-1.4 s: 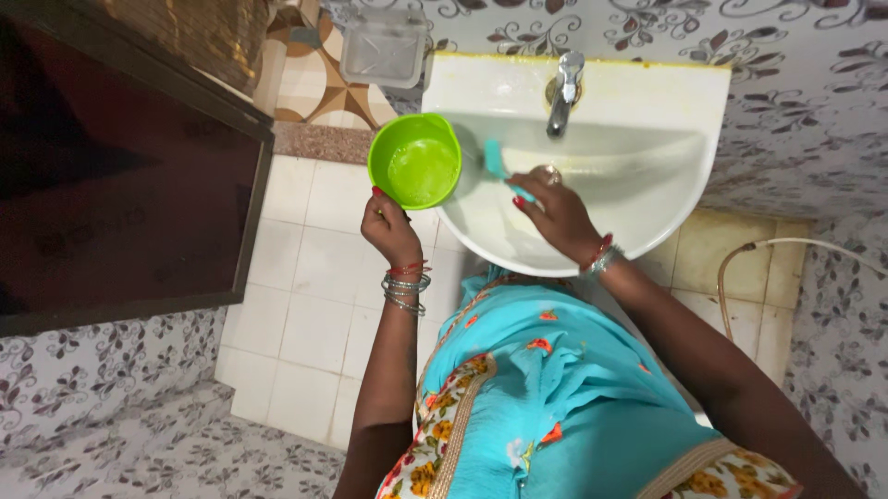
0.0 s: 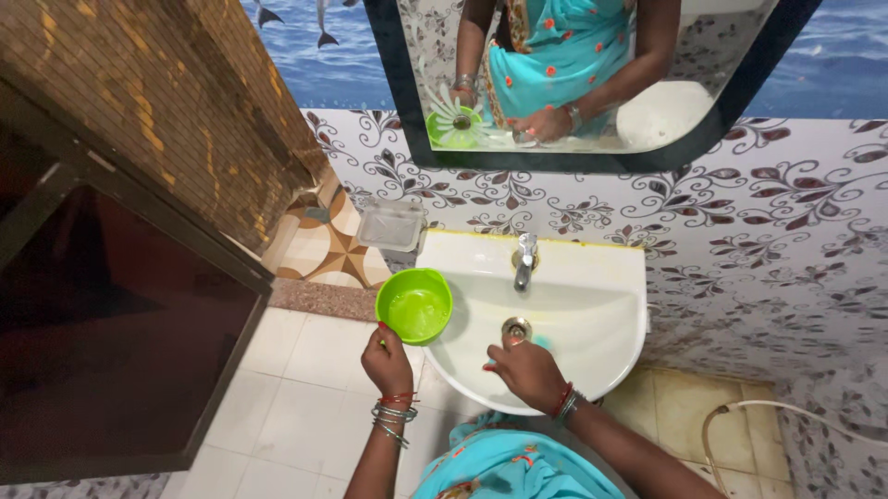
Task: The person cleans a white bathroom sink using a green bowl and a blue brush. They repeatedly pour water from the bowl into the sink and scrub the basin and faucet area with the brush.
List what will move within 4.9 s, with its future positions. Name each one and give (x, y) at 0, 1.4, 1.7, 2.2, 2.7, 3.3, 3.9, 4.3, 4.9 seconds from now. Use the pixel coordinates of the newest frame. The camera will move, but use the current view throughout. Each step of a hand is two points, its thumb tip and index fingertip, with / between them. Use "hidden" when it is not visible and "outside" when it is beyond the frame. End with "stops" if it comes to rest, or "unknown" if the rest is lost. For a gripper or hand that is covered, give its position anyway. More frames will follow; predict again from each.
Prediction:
green plastic bowl: (413, 306) (426, 308) (430, 307) (428, 309) (435, 319) (425, 321) stops
blue scrub brush: (522, 352) (493, 349) (479, 343) (545, 358) (486, 341) (495, 354) (482, 333) (466, 329) (470, 353)
right hand: (485, 366)/(489, 357) (486, 363)/(490, 357) (498, 349)/(494, 342) (513, 378)/(520, 369) (508, 347)/(498, 339) (490, 337)/(491, 330) (478, 350)/(479, 335) (479, 345)/(477, 332) (473, 342)/(470, 341)

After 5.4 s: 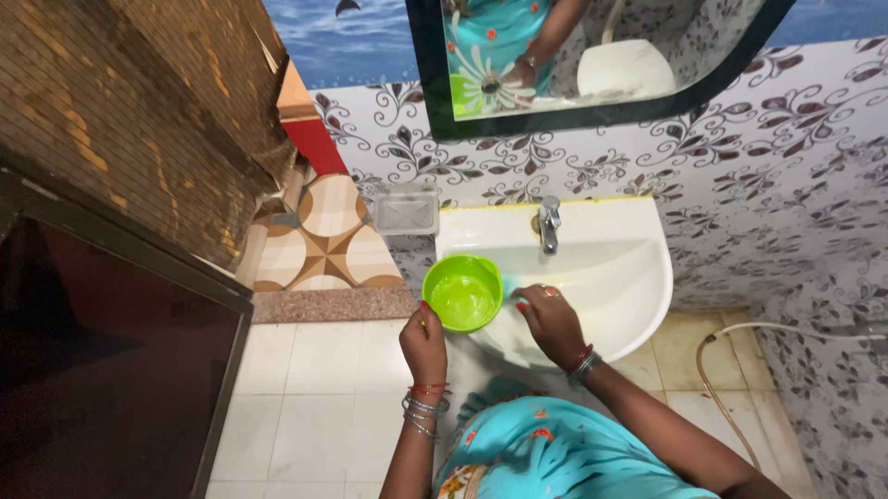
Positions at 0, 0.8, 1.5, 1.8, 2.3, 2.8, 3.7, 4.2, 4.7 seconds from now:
blue scrub brush: (516, 297) (553, 324) (567, 312) (599, 300) (604, 313) (556, 325) (556, 302) (544, 310) (520, 320)
right hand: (522, 306)/(518, 299) (588, 326)/(577, 319) (566, 318)/(563, 316) (577, 326)/(575, 317) (605, 345)/(595, 336) (613, 316)/(601, 317) (566, 332)/(559, 324) (546, 342)/(539, 330) (565, 332)/(545, 321)

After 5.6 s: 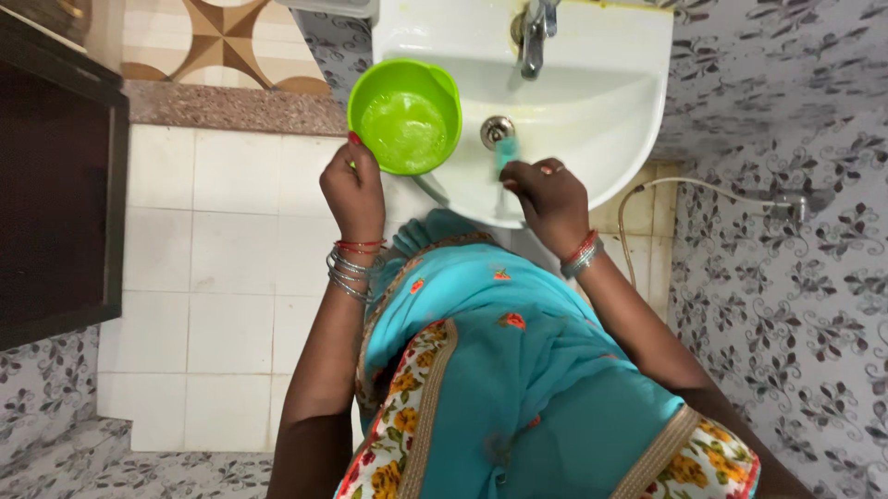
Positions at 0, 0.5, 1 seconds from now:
blue scrub brush: (506, 165) (484, 148) (528, 162)
right hand: (512, 179)/(505, 166) (529, 159)/(516, 144) (480, 198)/(484, 188)

